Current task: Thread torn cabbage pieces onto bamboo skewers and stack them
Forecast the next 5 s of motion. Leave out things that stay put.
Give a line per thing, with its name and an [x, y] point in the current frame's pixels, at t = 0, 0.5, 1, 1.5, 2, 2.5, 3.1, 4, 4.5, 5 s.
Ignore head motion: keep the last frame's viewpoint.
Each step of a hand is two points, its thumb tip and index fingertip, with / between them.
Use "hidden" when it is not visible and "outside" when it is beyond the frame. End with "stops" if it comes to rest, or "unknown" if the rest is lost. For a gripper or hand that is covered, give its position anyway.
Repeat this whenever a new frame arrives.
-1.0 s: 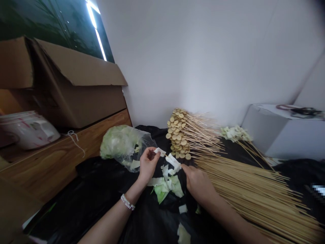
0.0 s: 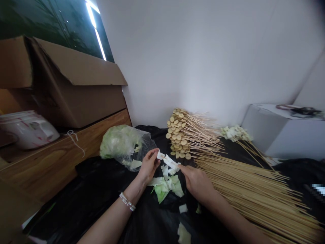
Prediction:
bamboo skewer: [180, 167] [181, 168] [181, 169] [180, 167] [178, 167] [178, 165] [179, 164] [183, 164] [250, 142] [247, 143]
white cabbage strip: [171, 162] [172, 162] [172, 162] [174, 161] [169, 161] [168, 161] [170, 160] [165, 157] [236, 129] [236, 131]
small white cabbage piece: [161, 155] [161, 155] [162, 154] [168, 158] [164, 160] [161, 157] [163, 155] [156, 153] [231, 122] hidden
left hand: [158, 152]/[158, 150] [159, 152]/[158, 151] [159, 153]/[160, 152] [167, 156]/[168, 154] [174, 163]/[172, 157] [168, 158]/[167, 154] [167, 159]/[165, 155] [163, 155]/[159, 148] [165, 155]/[165, 150] [164, 155]/[166, 152]
right hand: [185, 173]/[178, 171] [185, 172]/[178, 167] [186, 172]/[177, 165] [185, 171]/[176, 167] [182, 173]/[175, 170] [183, 171]/[175, 170] [185, 170]/[176, 165] [189, 167]/[182, 165] [252, 146]/[247, 142] [247, 143]/[244, 139]

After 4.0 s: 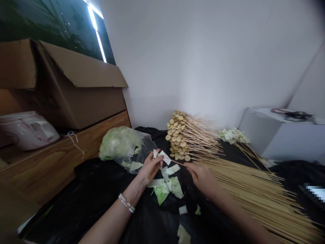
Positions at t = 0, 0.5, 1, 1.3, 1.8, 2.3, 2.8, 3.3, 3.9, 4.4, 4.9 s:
bamboo skewer: [183, 165] [247, 144] [244, 144] hidden hidden hidden hidden hidden hidden hidden hidden
white cabbage strip: [165, 158] [234, 131] [233, 132] hidden hidden hidden hidden hidden hidden hidden hidden
small white cabbage piece: [156, 154] [229, 124] hidden hidden hidden hidden hidden hidden hidden hidden hidden
pale cabbage strip: [173, 169] [173, 169] [173, 169] [173, 169] [173, 169] [173, 169] [173, 168] [177, 163] [181, 166] [177, 166] [177, 165]
bamboo skewer: hidden hidden hidden hidden hidden [213, 167] [190, 168] [190, 166] [189, 176] [188, 175] [186, 174]
left hand: [163, 156]/[159, 149] [165, 156]/[165, 151] [164, 156]/[165, 153] [167, 158]/[168, 155] [169, 158]/[168, 157] [170, 161]/[169, 162] [172, 173]/[173, 166] [174, 162]/[175, 163] [180, 173]/[179, 167] [176, 164]/[176, 166] [173, 162]/[173, 161]
right hand: [189, 168]/[182, 166] [248, 148]/[244, 144] [244, 145]/[241, 141] [231, 139]/[227, 135] [215, 166]/[213, 169] [214, 166]/[213, 170] [196, 173]/[190, 168] [195, 171]/[188, 165] [190, 175]/[189, 177] stops

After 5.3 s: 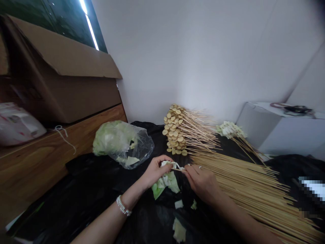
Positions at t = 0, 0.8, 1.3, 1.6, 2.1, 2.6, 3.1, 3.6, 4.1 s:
bamboo skewer: [183, 171] [187, 166] [186, 166] [186, 165] [185, 167] [185, 167] [184, 169] stops
left hand: [175, 166]/[174, 164] [171, 160]/[168, 161] [171, 160]/[167, 160] [171, 162]/[169, 162] [174, 164]/[171, 160] [175, 166]/[172, 163] [177, 169]/[174, 165] [173, 164]/[170, 158] [175, 168]/[172, 159]
right hand: [185, 172]/[185, 172] [188, 168]/[187, 166] [190, 169]/[185, 164] [190, 168]/[186, 164] [189, 170]/[185, 165] [189, 171]/[185, 166] [188, 172]/[184, 167] [189, 172]/[184, 165] [188, 173]/[181, 167]

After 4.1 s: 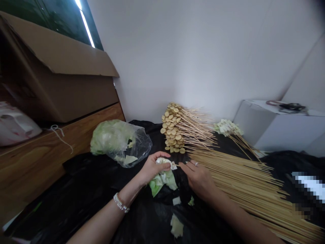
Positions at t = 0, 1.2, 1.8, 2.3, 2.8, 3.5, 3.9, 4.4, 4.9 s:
left hand: [172, 165]/[169, 157] [169, 160]/[167, 154] [172, 166]/[171, 159] [166, 157]/[164, 154] [165, 156]/[164, 153] [168, 160]/[166, 157] [168, 162]/[167, 159] [170, 164]/[169, 160] [167, 157]/[165, 155]

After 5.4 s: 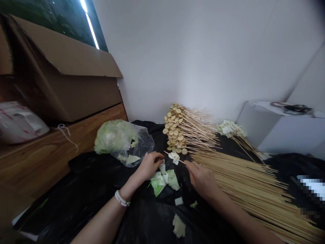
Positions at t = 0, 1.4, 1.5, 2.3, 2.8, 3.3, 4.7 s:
pale cabbage strip: [174, 157] [173, 159] [173, 159] [172, 160] [172, 161] [177, 165] [169, 157]
thin pale cabbage piece: [162, 167] [162, 150] [162, 150] [163, 151] [166, 155] [170, 159] [160, 151]
left hand: [163, 162]/[166, 159] [163, 150]/[161, 153] [163, 150]/[161, 152] [163, 151]/[166, 148] [166, 155]/[172, 155] [171, 159]/[177, 159] [169, 157]/[169, 154]

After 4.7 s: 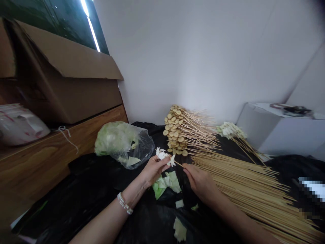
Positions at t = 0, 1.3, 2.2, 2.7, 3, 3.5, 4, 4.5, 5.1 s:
pale green cabbage piece: [154, 177] [154, 177] [154, 177] [154, 177] [154, 177] [154, 178] [158, 165] [161, 159] [166, 160]
bamboo skewer: hidden hidden hidden [207, 161] [201, 160] [193, 163] [194, 163] [189, 163] [184, 167]
left hand: [170, 159]/[169, 156] [164, 153]/[165, 151] [164, 152]/[164, 151] [168, 155]/[168, 157] [169, 162]/[171, 169] [156, 179]/[167, 170] [161, 159]/[161, 156] [163, 156]/[161, 153] [170, 159]/[165, 155]

